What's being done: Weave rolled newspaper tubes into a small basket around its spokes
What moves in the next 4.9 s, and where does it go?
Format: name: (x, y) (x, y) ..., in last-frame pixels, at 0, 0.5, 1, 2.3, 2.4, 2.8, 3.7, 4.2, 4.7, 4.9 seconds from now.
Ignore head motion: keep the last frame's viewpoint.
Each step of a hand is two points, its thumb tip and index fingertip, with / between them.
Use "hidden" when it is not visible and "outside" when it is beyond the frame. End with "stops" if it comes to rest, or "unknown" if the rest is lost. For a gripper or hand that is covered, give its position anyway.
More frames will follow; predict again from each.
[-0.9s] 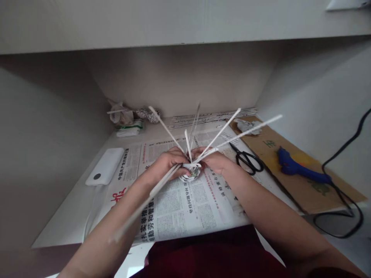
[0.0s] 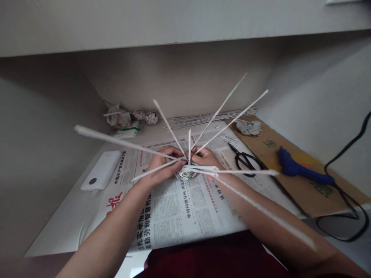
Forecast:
left hand: (185, 161)/(183, 157) (184, 160)/(183, 158) (182, 160)/(181, 162) (182, 162)/(184, 160) (182, 164)/(184, 160) (179, 160)/(180, 157) (181, 158)/(181, 158) (181, 158)/(181, 158) (181, 162)/(188, 165) (183, 163)/(190, 167)
right hand: (186, 155)/(189, 156) (185, 155)/(188, 156) (188, 155)/(187, 154) (190, 153)/(186, 153) (189, 153)/(187, 152) (189, 158)/(186, 158) (191, 155)/(187, 153) (193, 147)/(192, 152) (191, 156)/(193, 155) (190, 154)/(192, 154)

